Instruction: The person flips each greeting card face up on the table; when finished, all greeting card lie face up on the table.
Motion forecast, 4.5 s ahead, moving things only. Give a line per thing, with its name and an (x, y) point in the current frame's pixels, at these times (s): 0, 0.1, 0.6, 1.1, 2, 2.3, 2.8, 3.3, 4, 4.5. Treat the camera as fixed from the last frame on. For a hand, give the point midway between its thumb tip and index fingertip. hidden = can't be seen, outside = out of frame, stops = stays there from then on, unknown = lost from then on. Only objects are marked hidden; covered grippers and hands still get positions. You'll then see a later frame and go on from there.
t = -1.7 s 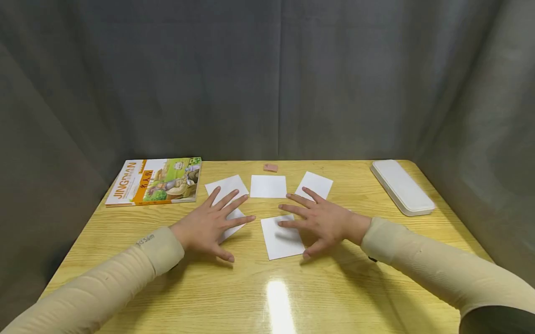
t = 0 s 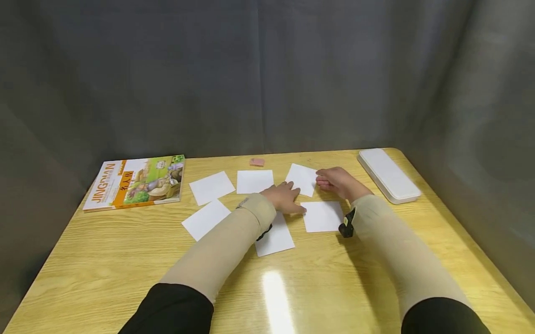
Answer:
greeting card with plum blossoms: (302, 180) (300, 180) (300, 180) (301, 173) (289, 170) (287, 172) (284, 170) (287, 177) (292, 177) (300, 182)
left hand: (302, 196) (302, 198) (301, 200) (292, 178) (274, 168) (269, 168) (270, 171) (271, 175) (273, 171) (299, 193)
right hand: (315, 173) (314, 173) (314, 174) (313, 168) (305, 169) (305, 170) (301, 171) (306, 164) (312, 171) (319, 179)

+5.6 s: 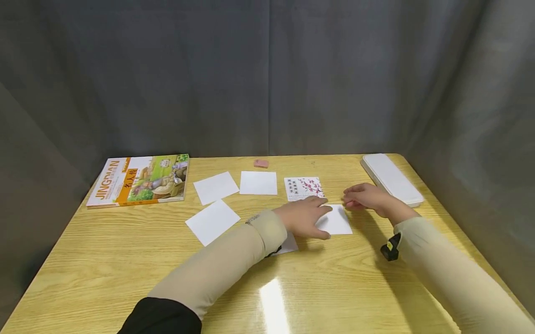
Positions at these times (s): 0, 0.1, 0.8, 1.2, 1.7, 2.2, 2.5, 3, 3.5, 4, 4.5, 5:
greeting card with pink carnations: (334, 220) (334, 220) (330, 218) (328, 218) (328, 205) (323, 199) (319, 195) (318, 193) (316, 195) (311, 224) (310, 185) (318, 202)
left hand: (327, 217) (330, 228) (328, 241) (328, 238) (310, 198) (303, 191) (300, 188) (296, 185) (294, 183) (305, 192) (289, 183) (297, 193)
right hand: (342, 193) (346, 195) (341, 204) (340, 206) (343, 195) (340, 191) (338, 190) (334, 190) (333, 193) (320, 199) (325, 194) (337, 197)

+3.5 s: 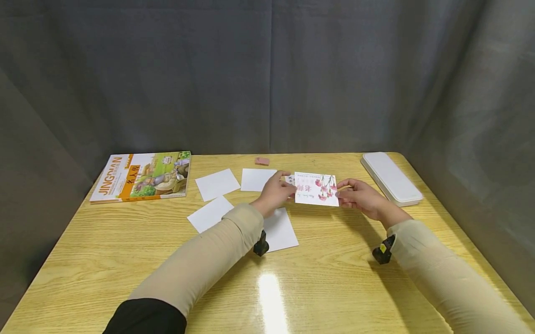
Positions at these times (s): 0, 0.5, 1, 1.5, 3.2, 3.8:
greeting card with pink carnations: (316, 189) (311, 218) (310, 179) (318, 196) (302, 215) (302, 215)
left hand: (294, 180) (305, 190) (289, 180) (297, 190) (301, 199) (260, 184)
right hand: (333, 190) (320, 197) (325, 191) (337, 194) (324, 195) (280, 167)

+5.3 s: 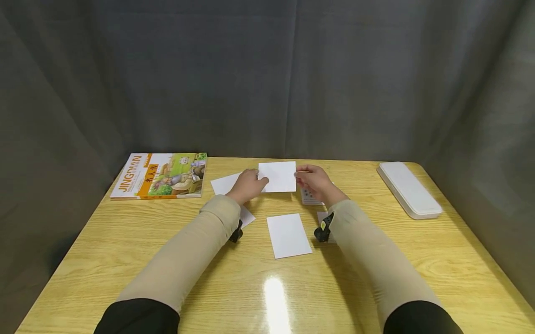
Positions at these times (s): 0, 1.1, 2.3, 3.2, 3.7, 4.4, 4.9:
greeting card with red calligraphy 老师您辛苦了: (277, 177) (278, 180) (278, 197) (276, 175) (278, 186) (276, 187) (270, 185)
left hand: (267, 179) (260, 170) (271, 181) (257, 171) (281, 199) (286, 201) (291, 244)
right hand: (295, 172) (297, 175) (289, 179) (295, 172) (295, 177) (302, 186) (307, 216)

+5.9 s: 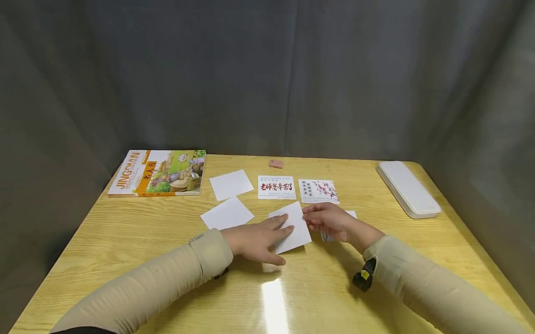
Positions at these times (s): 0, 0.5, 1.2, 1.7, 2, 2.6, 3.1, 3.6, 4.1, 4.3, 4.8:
greeting card with red calligraphy 师恩难忘: (289, 227) (287, 201) (284, 196) (283, 200) (282, 202) (287, 220) (289, 222) (288, 223) (281, 224) stops
left hand: (289, 238) (271, 196) (268, 189) (268, 192) (268, 197) (274, 204) (291, 232) (290, 236) (273, 211) (248, 191) (234, 190)
right hand: (302, 211) (304, 197) (302, 195) (301, 199) (301, 198) (304, 211) (306, 218) (305, 209) (275, 190) (262, 181) (250, 171)

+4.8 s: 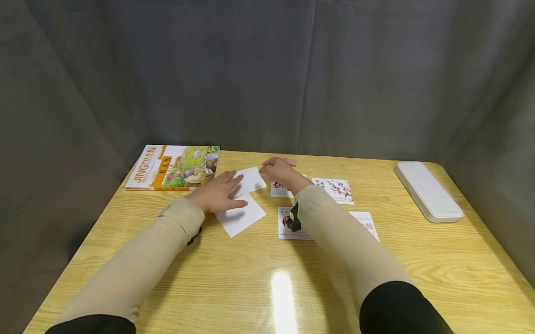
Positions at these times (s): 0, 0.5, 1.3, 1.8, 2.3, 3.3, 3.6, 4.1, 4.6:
greeting card with red calligraphy 桃李满天下: (248, 181) (244, 180) (247, 168) (248, 163) (249, 160) (249, 172) (255, 188) (246, 168) (251, 168)
greeting card with plain white back: (241, 215) (241, 215) (241, 215) (241, 215) (241, 215) (241, 215) (241, 215) (227, 208) (228, 212)
left hand: (247, 187) (251, 197) (242, 177) (241, 168) (235, 159) (236, 167) (246, 170) (238, 162) (247, 176)

